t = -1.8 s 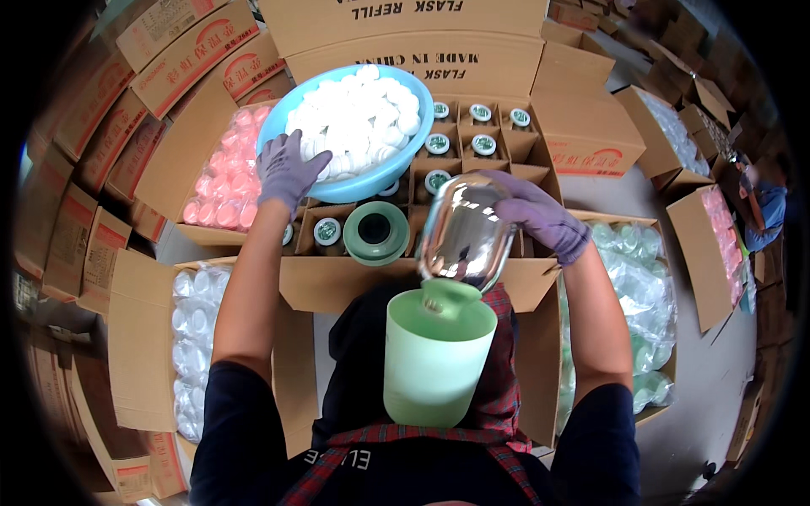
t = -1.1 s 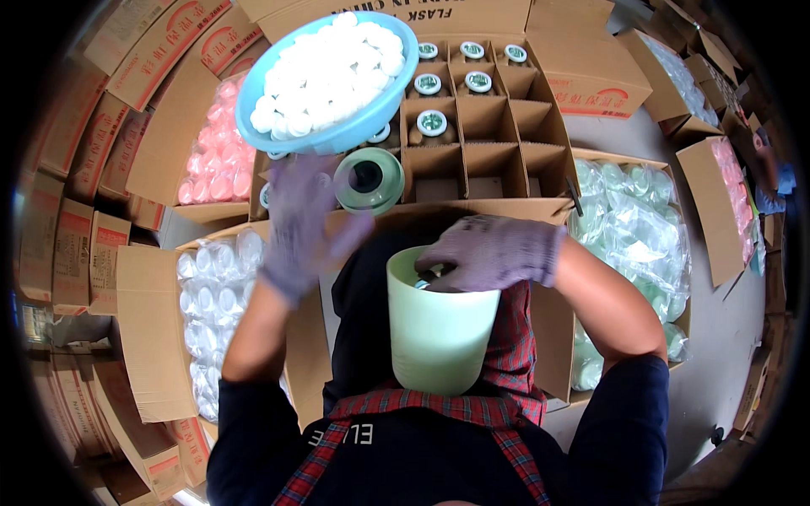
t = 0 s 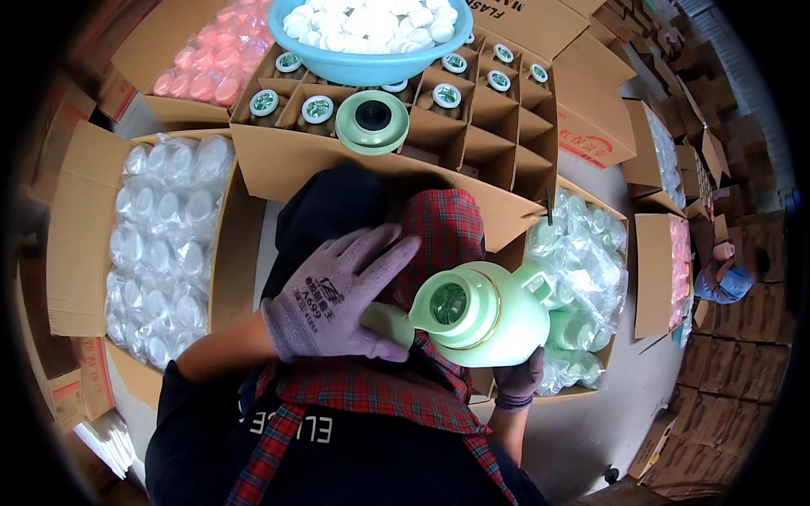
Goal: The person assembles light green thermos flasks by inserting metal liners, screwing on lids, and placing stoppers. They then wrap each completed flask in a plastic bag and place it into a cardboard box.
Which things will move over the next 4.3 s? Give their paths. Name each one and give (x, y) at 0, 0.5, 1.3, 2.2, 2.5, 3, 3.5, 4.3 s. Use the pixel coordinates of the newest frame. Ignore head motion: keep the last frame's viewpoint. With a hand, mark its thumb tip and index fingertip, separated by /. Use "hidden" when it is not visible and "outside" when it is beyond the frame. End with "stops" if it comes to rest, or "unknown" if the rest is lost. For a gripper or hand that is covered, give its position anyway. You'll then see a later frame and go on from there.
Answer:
shiny silver flask liner: (449, 304) (498, 310) (475, 192) hidden hidden hidden hidden hidden
light green thermos flask body: (494, 316) (518, 306) (509, 236) (505, 257) (512, 269) (525, 269) (489, 252) (412, 295)
light green cup lid: (386, 329) (387, 328) (388, 326) (388, 326) (388, 326) (340, 232) (375, 260) hidden
white stopper: hidden hidden (461, 116) (470, 194) (465, 238) (438, 230) hidden hidden
left hand: (402, 357)/(411, 248) (484, 360)/(520, 227) (447, 125)/(458, 67) (457, 231)/(453, 185) (439, 283)/(449, 222) (336, 264)/(351, 190) (363, 299)/(379, 272) (355, 127)/(327, 96)
right hand: (544, 349)/(525, 317) (548, 329)/(525, 292) (558, 288)/(540, 257) (536, 310)/(524, 276) (546, 318)/(540, 289) (560, 320)/(558, 303) (563, 255)/(548, 247) (360, 223)/(413, 244)

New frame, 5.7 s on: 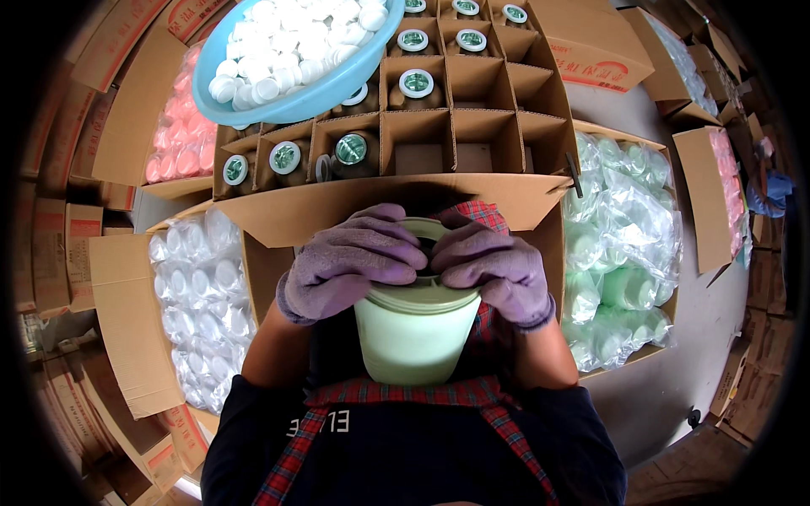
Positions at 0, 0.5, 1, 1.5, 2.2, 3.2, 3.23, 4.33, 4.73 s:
light green thermos flask body: (416, 329) (415, 329) (413, 331) (408, 339) (437, 366) (418, 384) (416, 385) (416, 379) (424, 389)
green base cap with black center: (421, 263) (418, 265) (415, 266) (411, 272) (480, 372) (467, 399) (467, 400) (462, 390) (466, 402)
two-pronged tightening tool: (572, 181) (572, 181) (572, 181) (572, 181) (562, 167) (462, 438) (460, 436) (483, 392) (473, 403)
left hand: (371, 277)/(406, 262) (342, 214)/(358, 181) (357, 234)/(385, 198) (382, 274)/(421, 234) (417, 306)/(426, 301) (467, 341)/(482, 326) (470, 340)/(475, 324) (419, 319)/(398, 326) (402, 353)/(389, 349)
right hand: (477, 325)/(445, 284) (479, 414)/(451, 303) (450, 388)/(460, 248) (434, 389)/(441, 255) (562, 154)/(580, 155) (487, 468)/(471, 460) (485, 465)/(470, 458) (494, 427)/(508, 409) (490, 434)/(493, 428)

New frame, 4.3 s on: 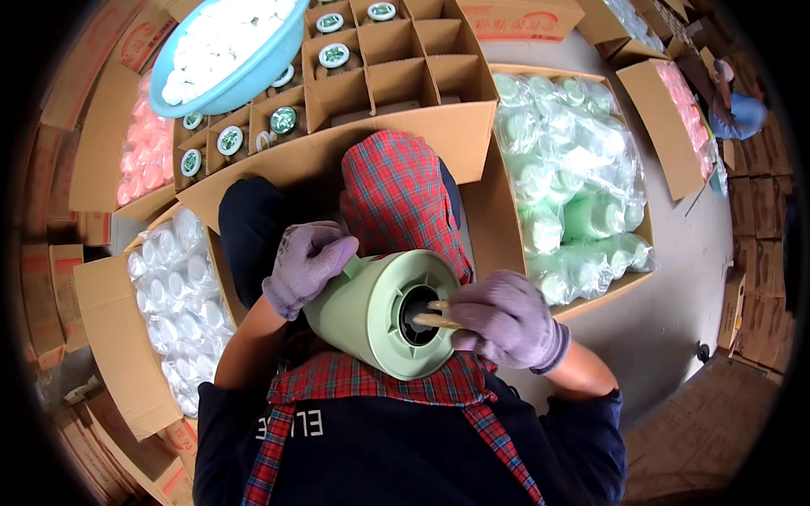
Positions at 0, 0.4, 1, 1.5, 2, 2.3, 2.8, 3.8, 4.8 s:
light green thermos flask body: (367, 312) (375, 319) (386, 326) (363, 272) (336, 229) (333, 234) (350, 277) stops
light green cup lid: hidden hidden hidden hidden (351, 320) (406, 208) (332, 198) stops
green base cap with black center: (415, 315) (419, 324) (428, 334) (398, 244) hidden hidden hidden hidden hidden
two-pronged tightening tool: (439, 316) (428, 326) (426, 345) (663, 168) (465, 94) (489, 93) (477, 100) stops
clear plastic bag: hidden hidden hidden hidden hidden hidden hidden (614, 155) (360, 82)
left hand: (353, 244)/(339, 260) (342, 280)/(332, 282) (362, 295)/(345, 276) (315, 228)/(316, 234) (285, 272)/(288, 255) (307, 289)/(281, 267) (269, 266)/(265, 256) (178, 206)/(180, 178) (302, 98)/(288, 58)
right hand: (451, 342)/(457, 314) (449, 353)/(445, 339) (437, 357)/(441, 343) (626, 169)/(622, 144) (471, 100)/(465, 88) (491, 90)/(484, 80) (474, 105)/(479, 80) (608, 189)/(609, 193) (457, 74)/(451, 61)

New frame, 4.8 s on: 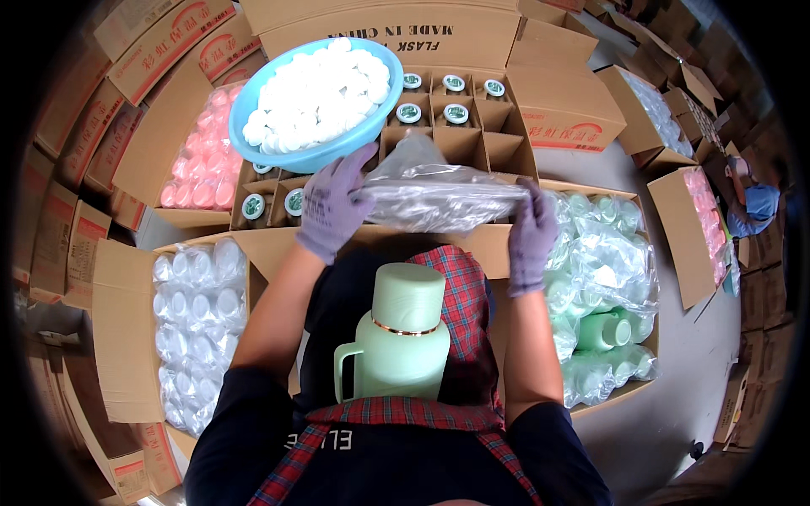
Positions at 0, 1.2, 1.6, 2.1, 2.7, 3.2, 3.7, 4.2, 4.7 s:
light green thermos flask body: (400, 362) (429, 356) (617, 350) (557, 334) stops
clear plastic bag: (437, 192) (459, 314) (622, 354) (557, 334) stops
light green thermos flask body: (600, 331) (600, 331) (600, 331) (600, 331) (590, 329) (633, 310) (370, 363) (369, 340) (383, 297)
green base cap with black center: hidden hidden hidden hidden hidden (596, 277) (363, 287) (379, 291) (390, 265)
left hand: (380, 189)/(375, 147) (370, 399)/(369, 348) (388, 345)/(408, 317) (342, 293)/(357, 268) (298, 263)/(311, 247) (373, 318)/(383, 277) (329, 309)/(337, 291) (332, 314)/(335, 282) (343, 316)/(363, 270)
right hand: (516, 198)/(512, 184) (426, 367)/(409, 357) (621, 347)/(625, 338) (560, 326)/(561, 320) (607, 318)/(611, 319) (667, 310)/(659, 283) (429, 335)/(418, 304) (416, 315)/(425, 271) (455, 301)/(443, 257)

